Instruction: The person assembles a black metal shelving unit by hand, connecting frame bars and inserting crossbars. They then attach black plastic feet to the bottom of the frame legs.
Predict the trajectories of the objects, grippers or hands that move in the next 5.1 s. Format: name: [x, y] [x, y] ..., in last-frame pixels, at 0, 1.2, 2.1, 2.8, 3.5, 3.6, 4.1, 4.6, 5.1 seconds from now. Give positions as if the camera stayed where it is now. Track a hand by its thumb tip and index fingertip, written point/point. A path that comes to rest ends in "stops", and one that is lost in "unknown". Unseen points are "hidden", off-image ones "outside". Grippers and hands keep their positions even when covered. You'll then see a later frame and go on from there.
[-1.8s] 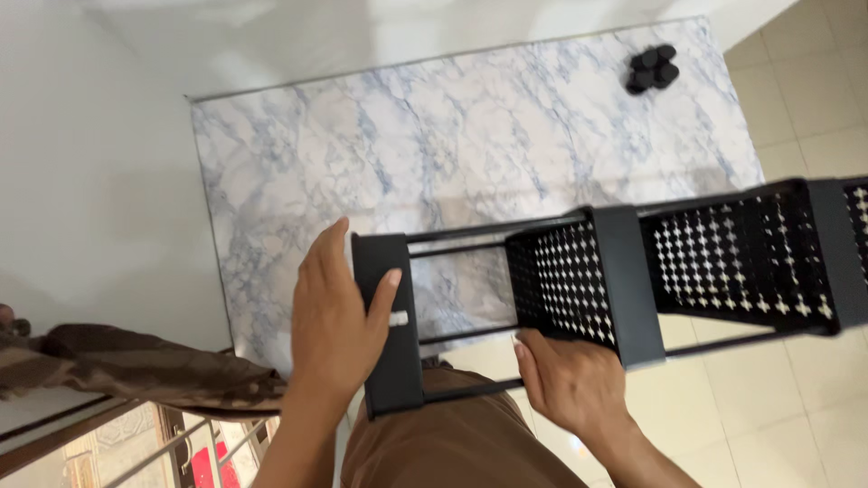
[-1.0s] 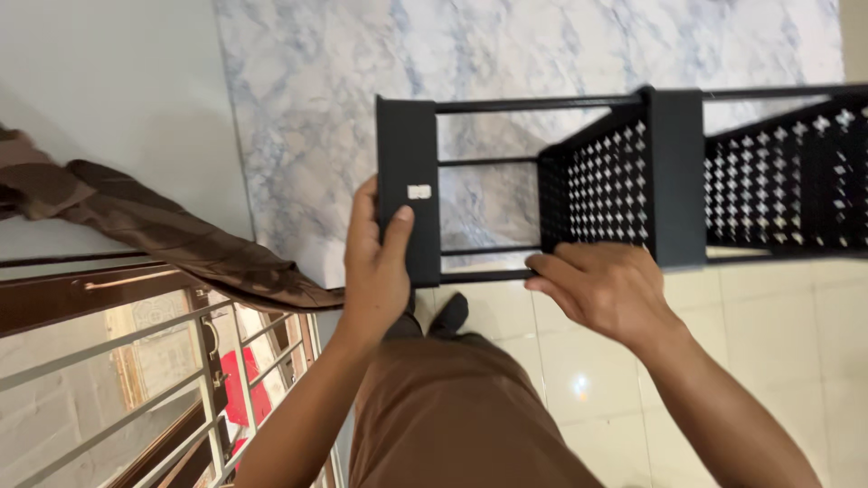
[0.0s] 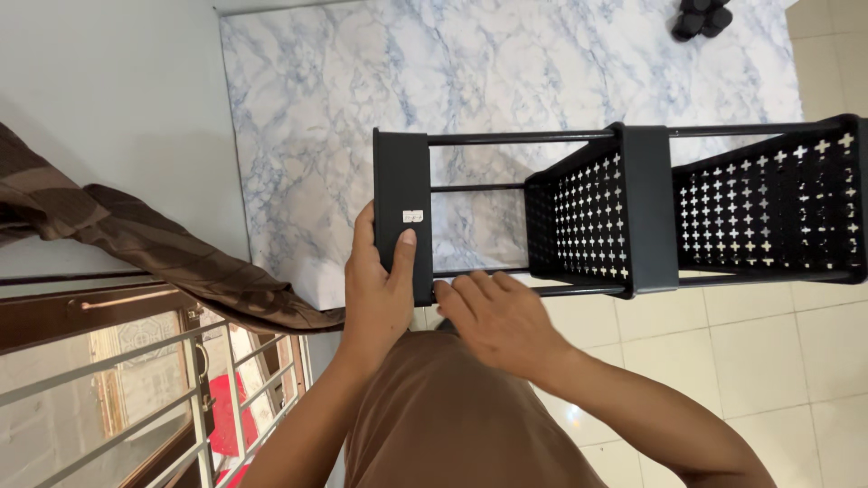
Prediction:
left hand: [406, 233]/[388, 198] [410, 231]/[395, 199] [416, 230]/[394, 197] [417, 230]/[395, 199] stops
right hand: [449, 311]/[446, 288] [476, 299]/[496, 291] [543, 299]/[565, 288] [534, 292]/[561, 309] [445, 312]/[454, 287] [446, 308]/[453, 288] [445, 307]/[472, 303] [445, 308]/[464, 314] [478, 307]/[490, 286]

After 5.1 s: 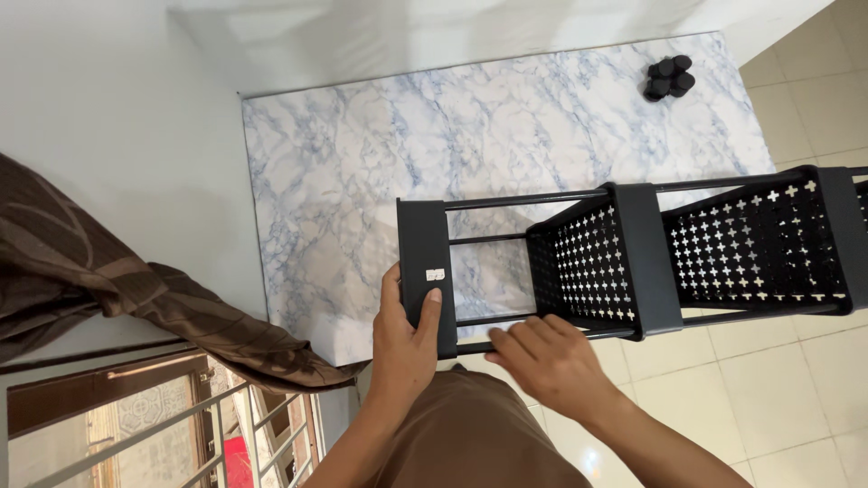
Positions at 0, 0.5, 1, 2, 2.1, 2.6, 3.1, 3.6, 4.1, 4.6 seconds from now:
right hand: [489, 358]/[499, 338] [498, 353]/[520, 355] [494, 356]/[517, 360] [506, 355]/[534, 361] [505, 353]/[527, 361] [517, 352]/[543, 343] [530, 349]/[561, 341] [526, 350]/[553, 342] [499, 351]/[519, 332] [442, 365]/[461, 350]

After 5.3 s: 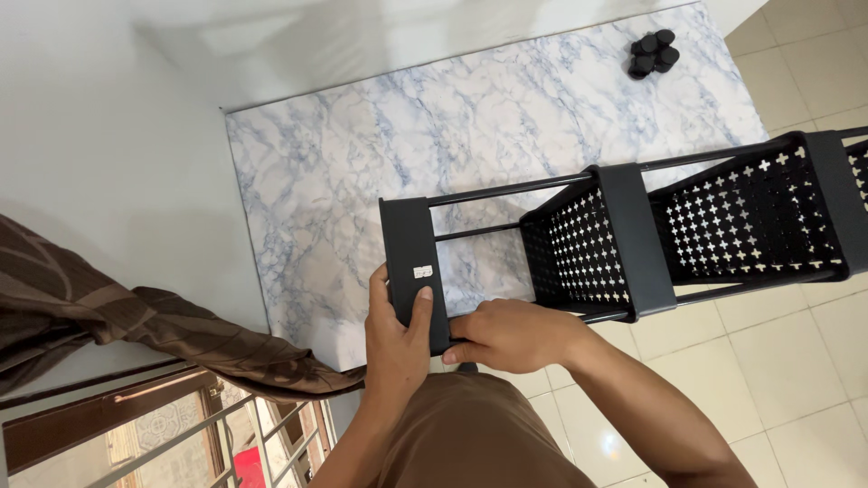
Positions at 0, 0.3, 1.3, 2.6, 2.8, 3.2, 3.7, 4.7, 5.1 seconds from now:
black tiered shelving unit with baskets: [633, 240] [628, 242] [630, 243] [630, 234] [623, 236] [623, 243] [614, 244] [618, 235] [620, 231]
right hand: [444, 360]/[457, 353] [448, 361]/[469, 346] [492, 340]/[533, 347] [532, 318]/[558, 324] [530, 322]/[548, 320] [475, 354]/[480, 330] [435, 347]/[456, 351] [482, 333]/[513, 335] [487, 330]/[515, 309]

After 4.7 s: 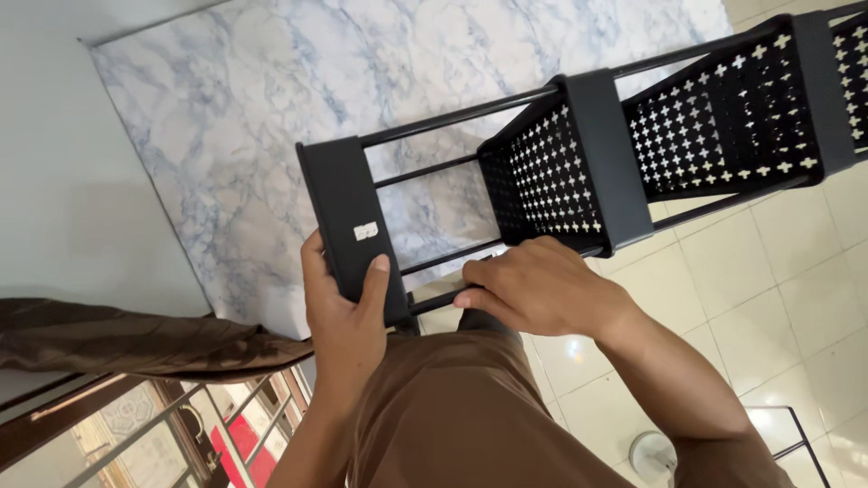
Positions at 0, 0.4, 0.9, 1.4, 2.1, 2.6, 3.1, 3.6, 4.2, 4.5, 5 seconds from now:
black tiered shelving unit with baskets: [605, 161] [610, 155] [606, 156] [604, 162] [605, 178] [578, 200] [558, 185] [528, 188] [529, 210] [546, 205] [585, 129]
left hand: [377, 259]/[343, 224] [380, 255]/[342, 221] [378, 259]/[342, 222] [377, 261]/[339, 224] [401, 293]/[350, 245] [357, 328]/[326, 293] [376, 329]/[364, 329] [373, 348]/[364, 331] [335, 365]/[331, 299] [365, 278]/[352, 272] [388, 295]/[367, 286]
right hand: [461, 302]/[496, 295] [466, 301]/[494, 268] [504, 284]/[541, 272] [499, 240]/[529, 260] [598, 202]/[666, 150] [564, 231]/[639, 180] [551, 268]/[609, 229] [498, 223]/[525, 167] [508, 208]/[545, 162] [518, 216]/[543, 177] [543, 205]/[584, 155]

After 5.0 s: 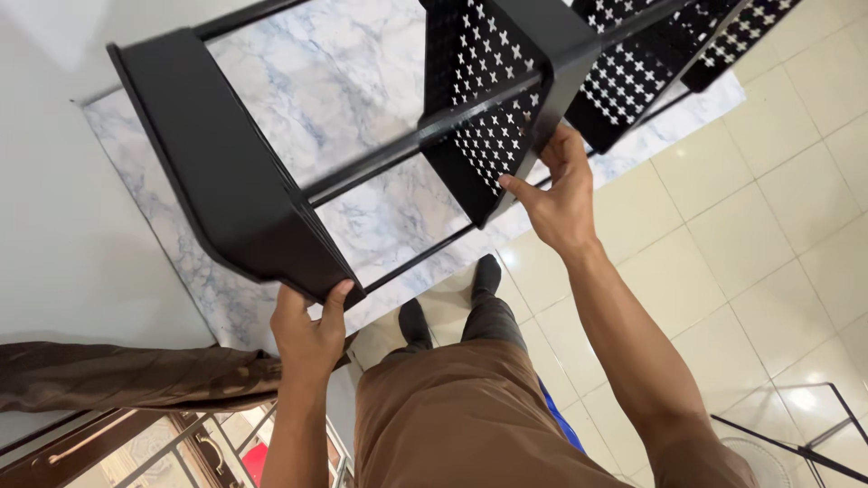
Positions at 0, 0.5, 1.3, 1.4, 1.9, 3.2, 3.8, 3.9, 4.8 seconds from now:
black tiered shelving unit with baskets: [522, 95] [526, 71] [459, 99] [459, 99] [446, 88] [458, 94] [464, 98] [463, 95] [461, 104]
left hand: [347, 287]/[325, 279] [350, 270]/[338, 267] [231, 304]/[219, 276] [185, 282]/[154, 257] [242, 278]/[200, 254] [252, 227]/[173, 186] [252, 226]/[203, 187] [248, 225]/[203, 190] [240, 231]/[158, 193]
right hand: [497, 181]/[532, 126] [496, 183]/[535, 148] [489, 220]/[491, 205] [435, 253]/[415, 216] [404, 250]/[394, 229] [319, 295]/[313, 278] [318, 297]/[334, 288] [327, 296]/[341, 276] [344, 278]/[360, 261]

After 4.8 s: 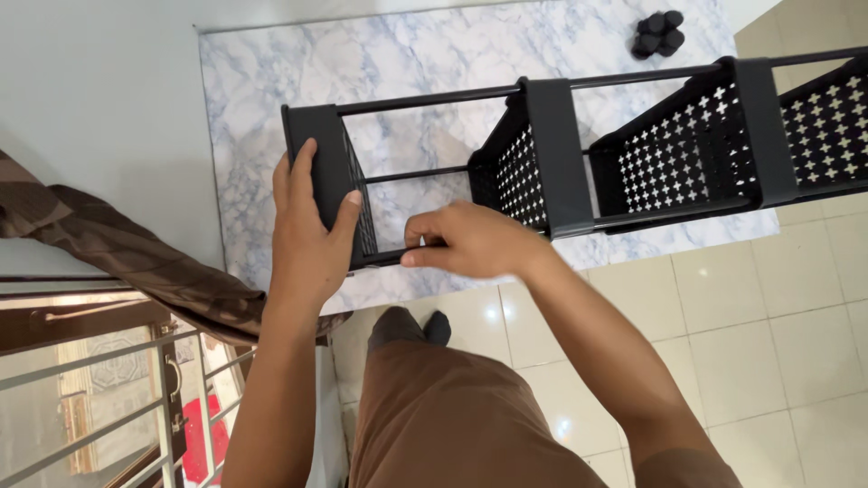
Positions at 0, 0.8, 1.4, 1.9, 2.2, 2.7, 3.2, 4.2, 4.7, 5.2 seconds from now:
left hand: [353, 195]/[307, 142] [351, 177]/[311, 116] [339, 156]/[315, 103] [342, 156]/[317, 101] [343, 156]/[321, 100] [355, 170]/[319, 110] [358, 174]/[328, 113] [356, 173]/[329, 113] [359, 176]/[332, 117] [356, 172]/[329, 110]
right hand: [412, 265]/[426, 257] [443, 251]/[486, 255] [397, 289]/[409, 268] [375, 298]/[402, 290] [366, 292]/[393, 299] [401, 278]/[416, 261] [403, 267]/[433, 281] [457, 257]/[485, 265] [457, 258]/[477, 270] [371, 273]/[378, 250]

